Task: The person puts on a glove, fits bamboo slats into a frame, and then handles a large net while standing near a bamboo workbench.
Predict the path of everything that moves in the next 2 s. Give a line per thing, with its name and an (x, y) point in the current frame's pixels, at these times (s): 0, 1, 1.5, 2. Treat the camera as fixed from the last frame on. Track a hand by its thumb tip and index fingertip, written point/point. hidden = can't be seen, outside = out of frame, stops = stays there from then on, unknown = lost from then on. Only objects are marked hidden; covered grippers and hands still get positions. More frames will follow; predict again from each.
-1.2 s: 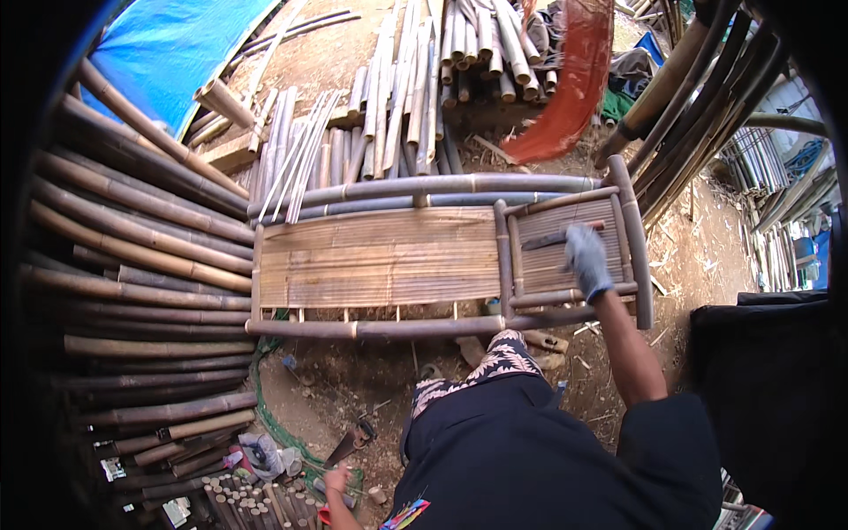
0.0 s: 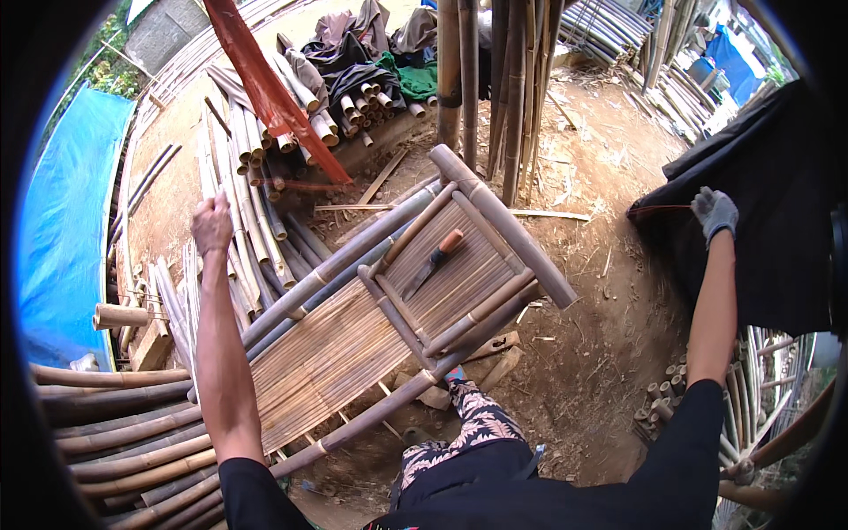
left hand: (219, 191)/(224, 208) (362, 464)/(363, 460) outside (341, 445)/(336, 445)
right hand: (714, 191)/(704, 186) (543, 433)/(549, 431) (457, 432)/(462, 433) (386, 441)/(386, 430)

